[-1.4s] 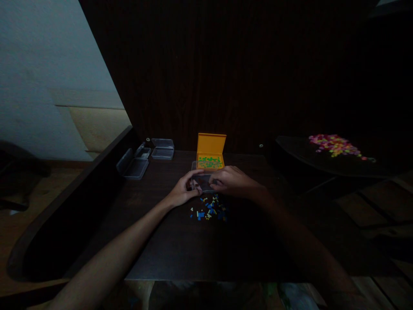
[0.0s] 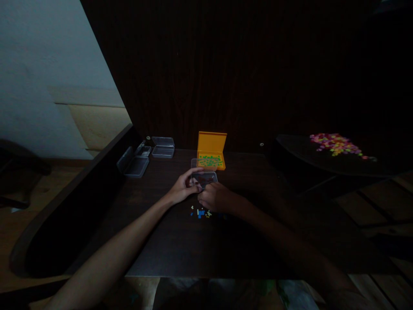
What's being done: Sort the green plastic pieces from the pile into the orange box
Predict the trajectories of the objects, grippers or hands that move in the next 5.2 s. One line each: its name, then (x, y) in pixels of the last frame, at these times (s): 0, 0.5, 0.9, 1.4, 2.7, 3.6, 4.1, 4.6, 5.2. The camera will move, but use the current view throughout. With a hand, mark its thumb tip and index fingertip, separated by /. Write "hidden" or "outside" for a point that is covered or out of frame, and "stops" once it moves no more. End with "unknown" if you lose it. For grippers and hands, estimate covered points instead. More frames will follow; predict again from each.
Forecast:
right hand: (201, 202)/(202, 201) (201, 202)/(201, 201) (209, 198)/(208, 201) (210, 179)/(211, 181) (212, 183)/(202, 183) (204, 208)/(202, 210) (206, 207)/(204, 209) (203, 207)/(201, 206) (205, 209)/(205, 207)

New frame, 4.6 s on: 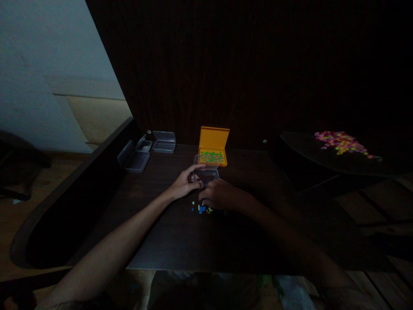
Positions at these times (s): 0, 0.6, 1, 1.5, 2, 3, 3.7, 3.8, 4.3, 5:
left hand: (203, 186)/(207, 168) (204, 187)/(207, 167) (206, 188)/(207, 168) (210, 195)/(212, 172) (203, 186)/(205, 167) stops
right hand: (204, 202)/(202, 202) (206, 205)/(206, 203) (208, 179)/(206, 179) (206, 181)/(204, 182) (200, 202)/(201, 204) (196, 207)/(192, 206) (195, 206)/(194, 203) (194, 207)/(194, 203) (196, 206)/(195, 203) (205, 198)/(203, 196)

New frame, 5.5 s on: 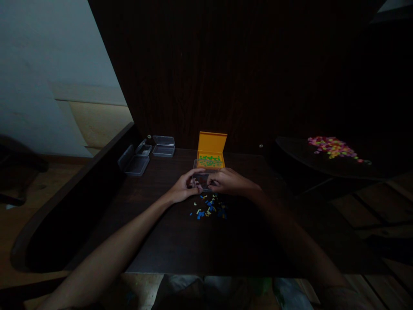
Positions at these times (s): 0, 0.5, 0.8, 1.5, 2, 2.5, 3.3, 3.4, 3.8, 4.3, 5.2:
right hand: (212, 188)/(210, 188) (211, 189)/(210, 190) (211, 188)/(209, 190) (209, 197)/(206, 199) (205, 220)/(203, 219) (204, 217)/(200, 215) (204, 212)/(202, 212) (210, 197)/(206, 197) (217, 187)/(214, 187) (215, 186)/(213, 186) (218, 177)/(217, 177)

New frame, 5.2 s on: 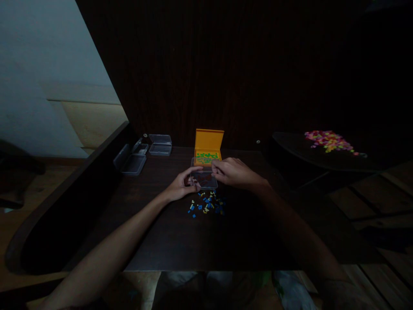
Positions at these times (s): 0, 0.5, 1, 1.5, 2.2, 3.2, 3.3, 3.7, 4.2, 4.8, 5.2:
right hand: (215, 174)/(214, 174) (202, 217)/(201, 217) (198, 221)/(197, 217) (211, 188)/(210, 190) (213, 183)/(209, 186) (211, 184)/(208, 184) (211, 184)/(208, 184) (212, 181)/(209, 183) (211, 180)/(211, 183) (198, 211)/(197, 212) (196, 212)/(191, 213)

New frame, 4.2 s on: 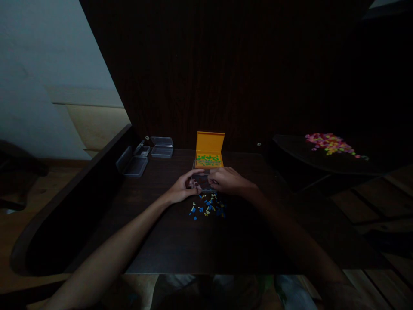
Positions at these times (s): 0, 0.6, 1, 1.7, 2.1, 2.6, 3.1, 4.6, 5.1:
right hand: (213, 183)/(212, 186) (199, 213)/(198, 214) (197, 214)/(193, 216) (216, 181)/(214, 184) (215, 181)/(214, 184) (217, 180)/(214, 183) (221, 203)/(220, 202) (220, 205)/(212, 205) (219, 204)/(214, 205)

